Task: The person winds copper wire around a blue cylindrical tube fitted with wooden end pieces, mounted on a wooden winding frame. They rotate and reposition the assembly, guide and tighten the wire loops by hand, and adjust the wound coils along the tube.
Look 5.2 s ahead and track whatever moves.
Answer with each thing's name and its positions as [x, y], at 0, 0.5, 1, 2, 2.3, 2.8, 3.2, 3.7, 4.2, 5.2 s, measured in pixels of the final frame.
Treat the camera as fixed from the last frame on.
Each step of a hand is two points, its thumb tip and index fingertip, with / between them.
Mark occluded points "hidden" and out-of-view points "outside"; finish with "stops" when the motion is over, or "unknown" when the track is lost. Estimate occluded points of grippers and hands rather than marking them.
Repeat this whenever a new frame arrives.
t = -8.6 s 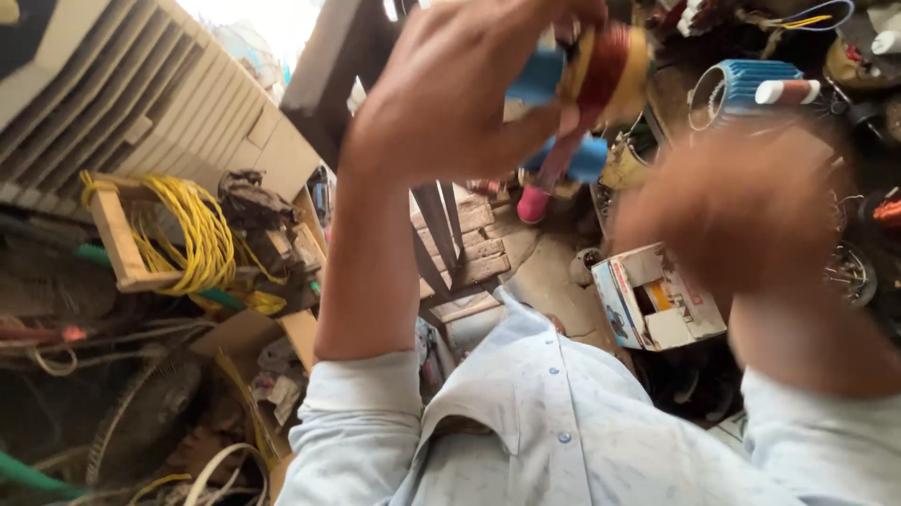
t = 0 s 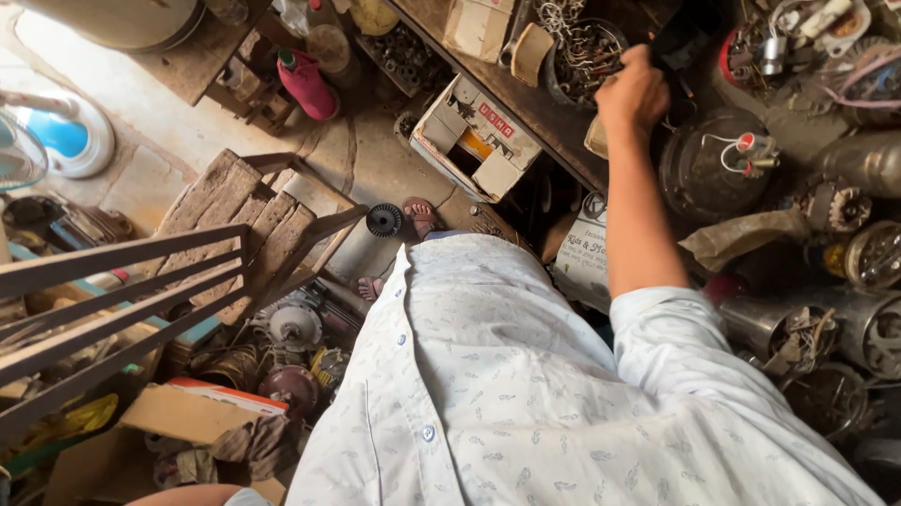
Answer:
short wire tie: hidden [632, 61] hidden hidden hidden hidden hidden hidden hidden outside
right hand: [611, 70]/[628, 48] [632, 72]/[639, 55] [456, 71]/[467, 54] outside outside unknown

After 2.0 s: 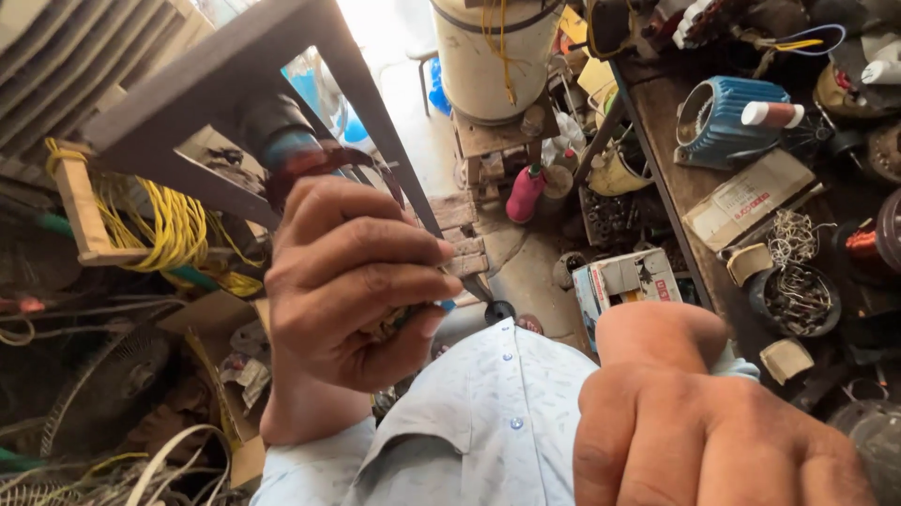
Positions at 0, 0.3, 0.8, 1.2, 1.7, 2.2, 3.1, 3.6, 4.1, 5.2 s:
curved wooden end piece: [394, 322] [379, 330] [362, 299] [352, 278] [344, 259] [276, 146] [309, 135] hidden hidden hidden
left hand: [443, 302]/[448, 276] [433, 312]/[438, 289] [419, 274]/[429, 261] [410, 253]/[416, 242] [400, 232]/[410, 226] [325, 128]/[340, 116] [340, 144]/[344, 97] [288, 119]/[272, 131] [302, 106]/[305, 97] [190, 125]/[222, 95]
right hand: outside outside outside [655, 324]/[649, 396] outside [461, 154]/[482, 125] [354, 124]/[366, 112] unknown

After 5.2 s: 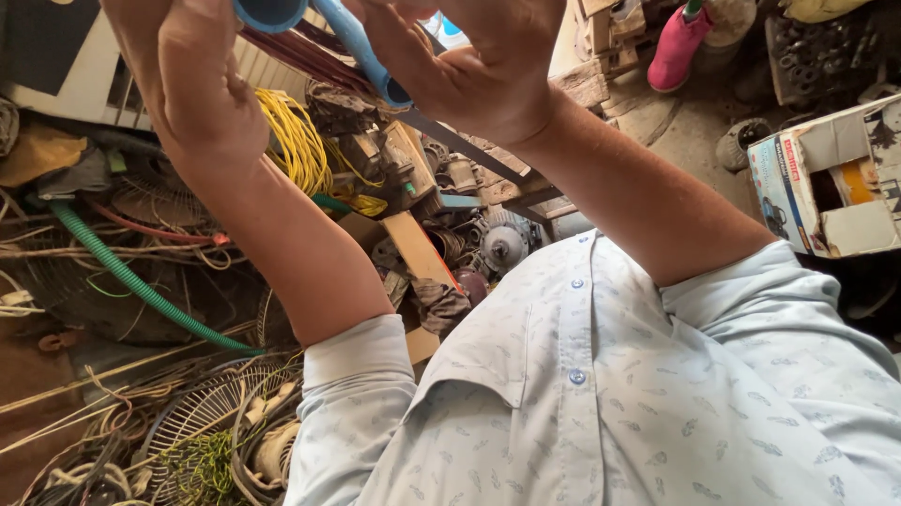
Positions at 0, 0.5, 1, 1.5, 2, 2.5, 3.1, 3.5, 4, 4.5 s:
curved wooden end piece: hidden hidden outside [414, 180] [519, 284] hidden hidden hidden hidden hidden
short wire tie: hidden hidden hidden hidden hidden hidden [531, 160] [515, 146] [529, 104] [495, 126]
left hand: [210, 35]/outside [223, 36]/outside [253, 78]/outside [395, 224]/[358, 60] [549, 291]/[528, 78] [523, 209]/[474, 6] [518, 163]/outside [511, 167]/outside [501, 131]/[468, 25] [482, 164]/[463, 107]

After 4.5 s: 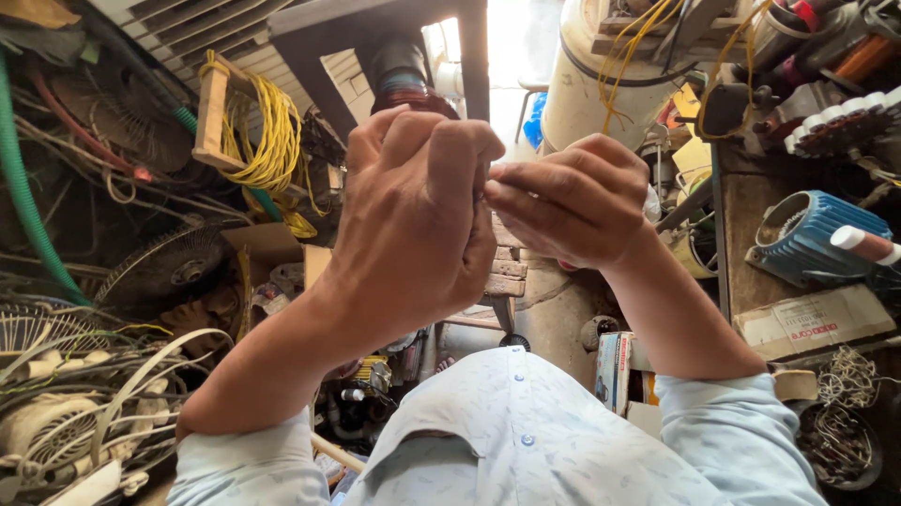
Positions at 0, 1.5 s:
left hand: [471, 193]/[488, 148] [482, 215]/[485, 161]
right hand: [491, 206]/[489, 198] [509, 194]/[490, 194]

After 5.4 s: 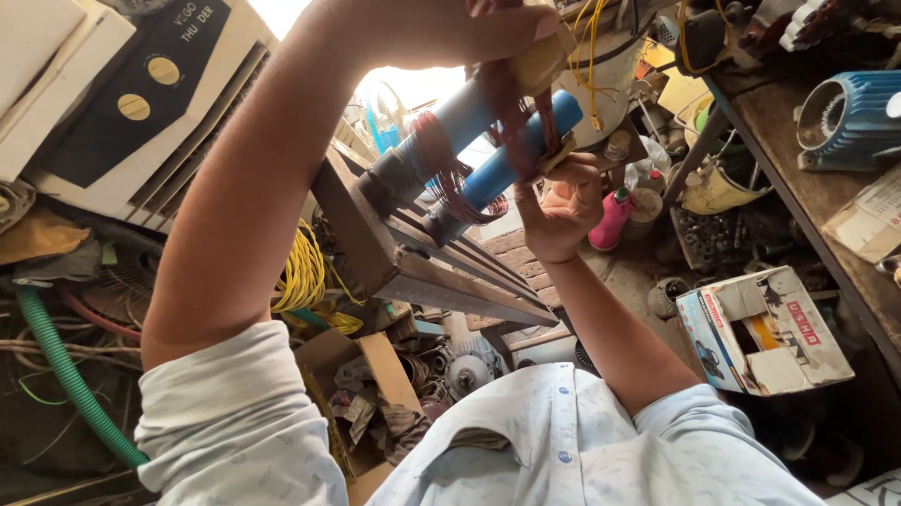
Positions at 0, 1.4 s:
copper wire coil on blue tubes: [515, 119] [545, 99]
curved wooden end piece: [541, 59] [537, 3]
left hand: [545, 27]/[504, 20] [493, 95]/[455, 46]
right hand: [516, 176]/[547, 165] [554, 41]/outside

